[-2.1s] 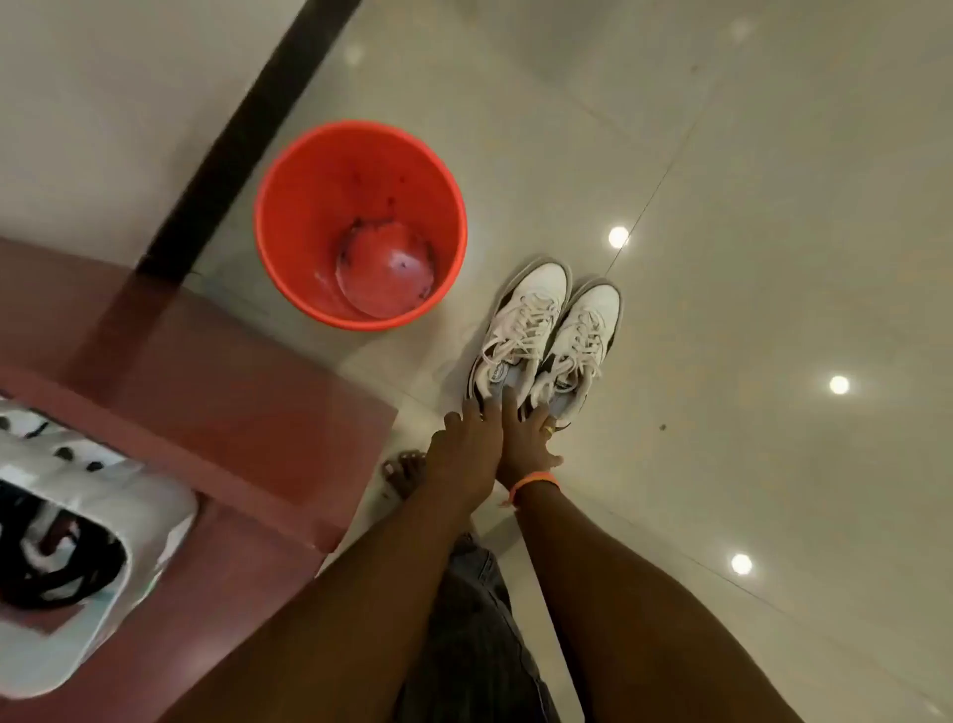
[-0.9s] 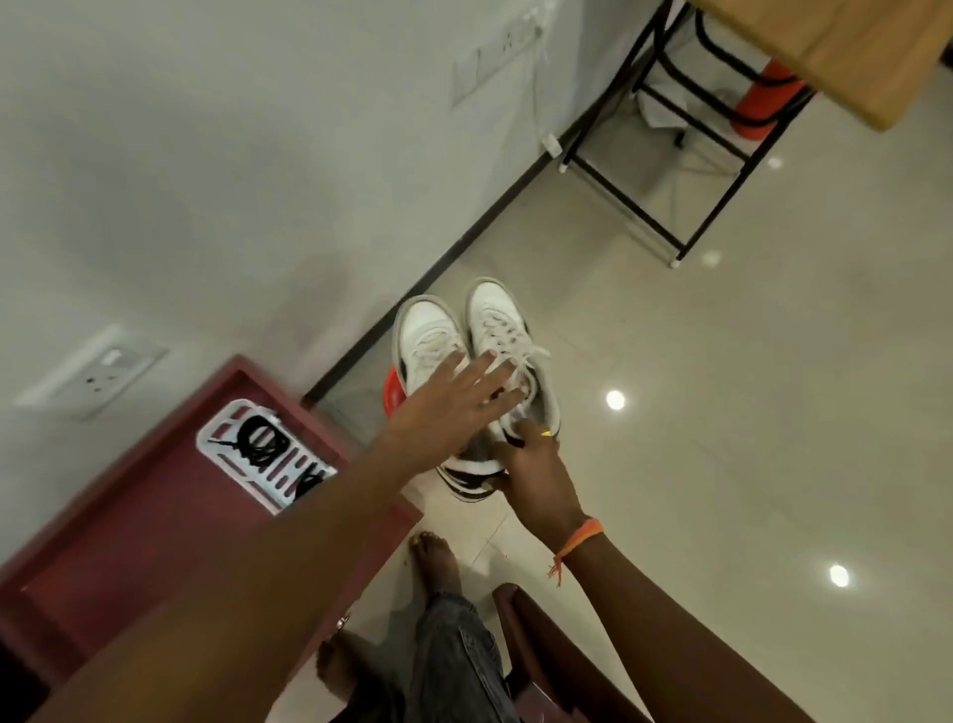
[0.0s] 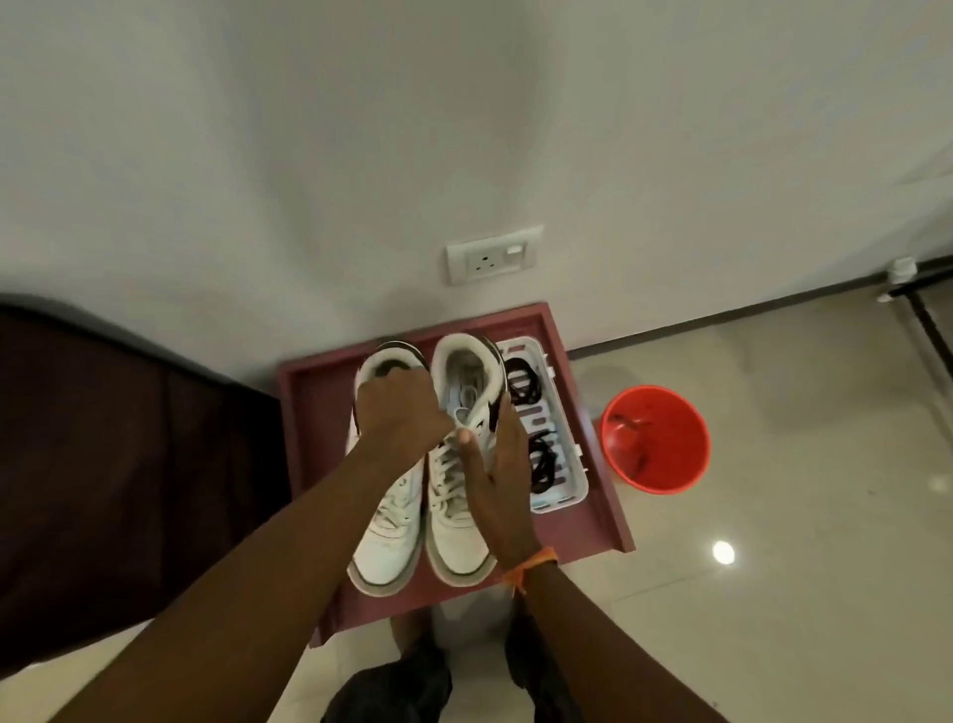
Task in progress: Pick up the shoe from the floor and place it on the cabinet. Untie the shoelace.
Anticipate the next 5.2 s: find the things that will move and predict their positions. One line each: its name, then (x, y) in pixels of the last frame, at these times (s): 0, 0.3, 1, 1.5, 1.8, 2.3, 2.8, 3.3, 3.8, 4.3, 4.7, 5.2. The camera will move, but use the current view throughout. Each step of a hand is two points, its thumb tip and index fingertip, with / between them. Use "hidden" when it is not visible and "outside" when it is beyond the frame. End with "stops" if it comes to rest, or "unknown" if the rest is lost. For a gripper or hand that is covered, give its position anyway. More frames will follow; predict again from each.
white sneaker: (463, 456) (432, 488) (444, 527) stops
white sneaker: (387, 470) (364, 515) (371, 575) stops
white shoelace: (454, 474) (430, 494) (441, 483) (440, 483) (440, 489) (439, 487) (442, 480) (440, 469) (437, 467) (451, 457) (437, 466) (451, 467)
left hand: (453, 412)/(418, 401) (404, 448)/(389, 439) (417, 492)/(418, 472) (396, 492)/(400, 502) (395, 522)/(408, 520) (412, 523)/(420, 510) (417, 496)/(416, 480) (432, 521)/(430, 500) (430, 503)/(427, 494) (425, 504)/(431, 512) (423, 490)/(422, 504) (420, 489)/(420, 524)
right hand: (462, 428)/(494, 391) (417, 469)/(446, 419) (453, 487)/(453, 483) (524, 432)/(517, 466) (483, 461)/(496, 495) (457, 478)/(442, 466) (454, 470)/(451, 471) (462, 468)/(455, 474) (441, 472)/(435, 464) (509, 442)/(496, 442) (445, 471)/(433, 462) (498, 446)/(489, 446)

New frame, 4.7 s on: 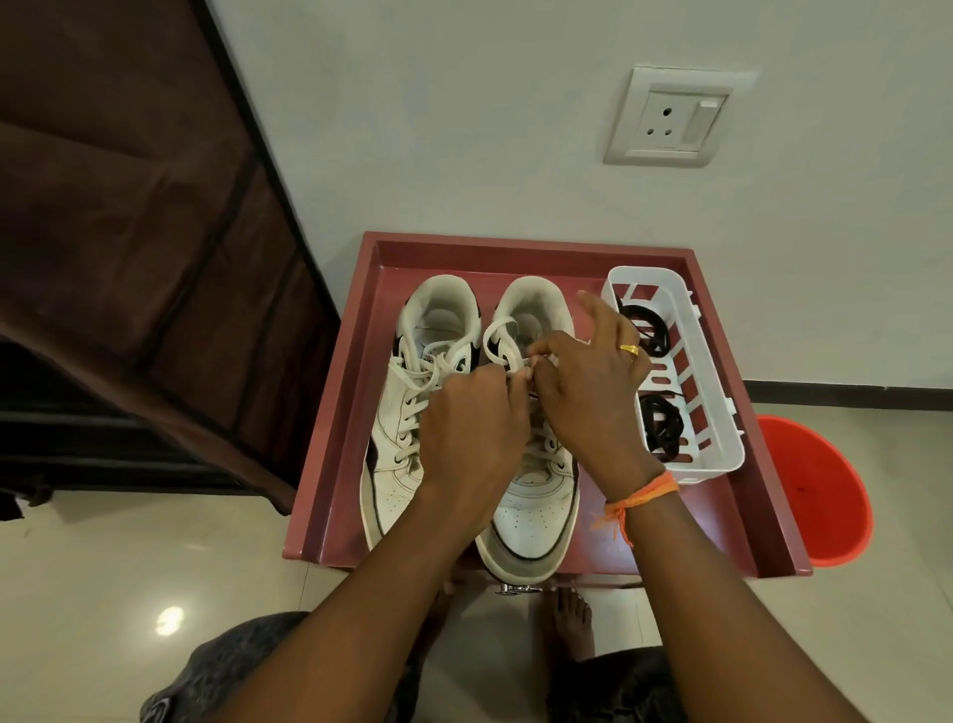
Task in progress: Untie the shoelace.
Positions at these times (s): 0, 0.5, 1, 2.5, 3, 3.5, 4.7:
white shoelace: (526, 380) (545, 384) (532, 382) (542, 403) (534, 404) (526, 396) (533, 399)
left hand: (521, 362)/(507, 396) (516, 364)/(502, 412) (522, 365)/(508, 408) (524, 349)/(515, 336) (507, 344)/(523, 346) (446, 315)/(458, 311) (519, 366)/(532, 360)
right hand: (547, 366)/(534, 351) (641, 334)/(626, 333) (551, 362)/(542, 358) (580, 362)/(564, 328) (541, 380)/(572, 427) (541, 382)/(565, 383) (547, 412)/(563, 435)

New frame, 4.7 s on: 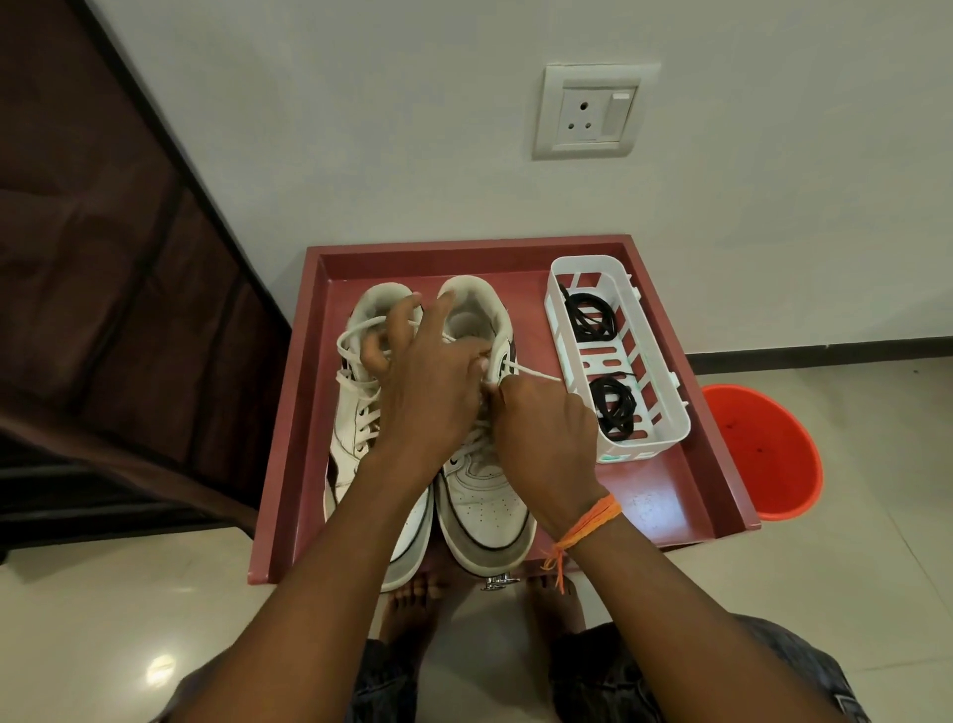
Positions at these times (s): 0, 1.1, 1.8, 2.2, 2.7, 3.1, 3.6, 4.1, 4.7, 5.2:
left hand: (467, 364)/(480, 357) (446, 384)/(432, 376) (457, 369)/(446, 387) (474, 377)/(485, 360) (385, 324)/(392, 337) (469, 384)/(480, 374) (480, 368)/(486, 364) (482, 365)/(488, 363) (483, 365)/(492, 369) (452, 346)/(448, 301)
right hand: (500, 406)/(514, 426) (544, 365)/(536, 365) (527, 350)/(501, 334) (521, 350)/(502, 336) (525, 352)/(505, 336) (528, 379)/(517, 327) (564, 358)/(550, 350) (506, 405)/(518, 342) (534, 358)/(495, 334) (522, 350)/(501, 332)

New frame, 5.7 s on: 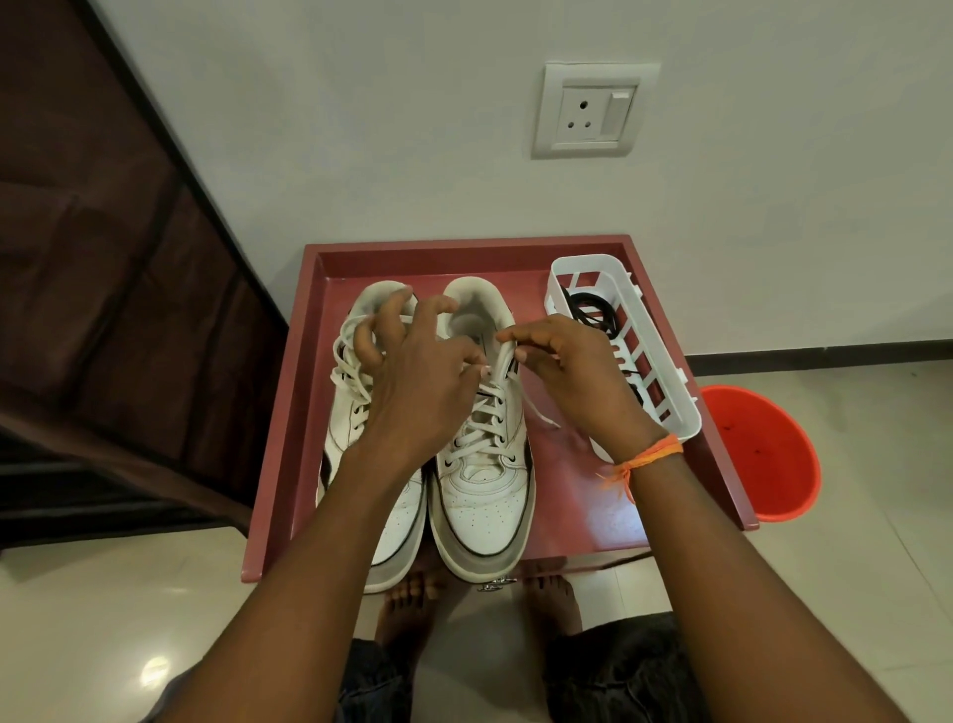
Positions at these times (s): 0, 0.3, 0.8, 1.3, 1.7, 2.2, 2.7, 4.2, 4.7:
white shoelace: (484, 402) (474, 391) (488, 402) (482, 402) (469, 408) (463, 411) (487, 402) (490, 397) (472, 405)
left hand: (475, 365)/(480, 367) (394, 317)/(400, 321) (476, 374)/(483, 367) (449, 360)/(464, 364) (388, 361)/(407, 370) (431, 426)/(434, 453) (462, 403)/(442, 453) (464, 382)/(454, 434) (447, 356)/(421, 355)
right hand: (521, 349)/(503, 331) (525, 350)/(507, 331) (521, 351)/(504, 330) (525, 352)/(510, 331) (521, 357)/(504, 335) (471, 388)/(467, 387) (532, 362)/(525, 362) (570, 336)/(567, 343) (489, 385)/(475, 362)

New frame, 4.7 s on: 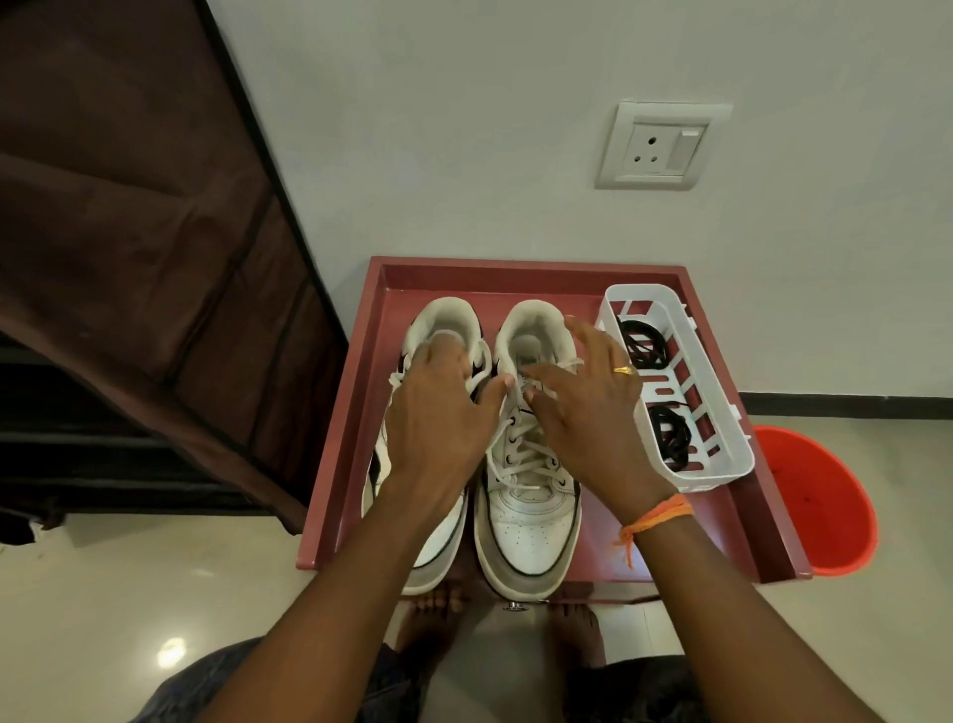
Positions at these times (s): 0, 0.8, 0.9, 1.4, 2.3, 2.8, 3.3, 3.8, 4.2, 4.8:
white shoelace: (523, 422) (532, 424) (531, 424) (519, 424) (550, 425) (542, 420) (553, 429) (557, 440) stops
left hand: (506, 372)/(481, 368) (532, 404)/(514, 423) (533, 401)/(506, 392) (500, 335)/(506, 362) (519, 408)/(518, 443) (515, 408)/(512, 450) (535, 405)/(512, 424) (542, 414)/(534, 427) (530, 412)/(535, 431) (548, 412)/(536, 429)
right hand: (541, 403)/(529, 380) (543, 390)/(543, 400) (542, 390)/(542, 400) (539, 390)/(542, 399) (619, 398)/(617, 408) (580, 387)/(575, 391) (643, 383)/(630, 394) (598, 383)/(576, 358) (572, 390)/(557, 366) (569, 388)/(557, 367)

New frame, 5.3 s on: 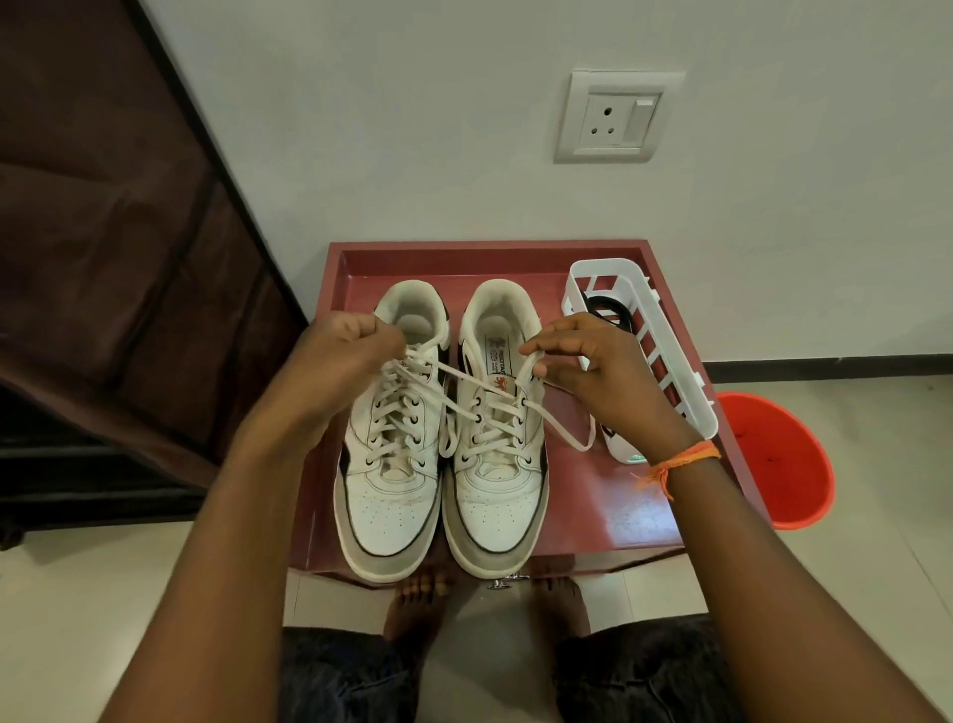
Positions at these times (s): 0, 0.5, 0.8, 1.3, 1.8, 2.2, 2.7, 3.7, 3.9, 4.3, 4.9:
white shoelace: (493, 408) (516, 412) (493, 406) (512, 413) (496, 406) (513, 411) (500, 411) (489, 418) (498, 419) (508, 415) (512, 414)
left hand: (403, 342)/(407, 358) (505, 391)/(510, 394) (409, 313)/(414, 331) (497, 409)/(499, 412) (433, 336)/(436, 332) (510, 407)/(505, 404) (474, 373)/(490, 375) (473, 414)/(455, 426) (500, 433)/(474, 460) (490, 433)/(477, 458) (478, 446)/(483, 464)
right hand: (538, 368)/(525, 348) (539, 369)/(527, 347) (541, 370)/(530, 347) (539, 369)/(530, 347) (544, 370)/(532, 349) (543, 368)/(532, 349) (545, 370)/(533, 350) (493, 406)/(493, 407) (505, 399)/(507, 407) (518, 391)/(511, 381) (586, 378)/(580, 362)

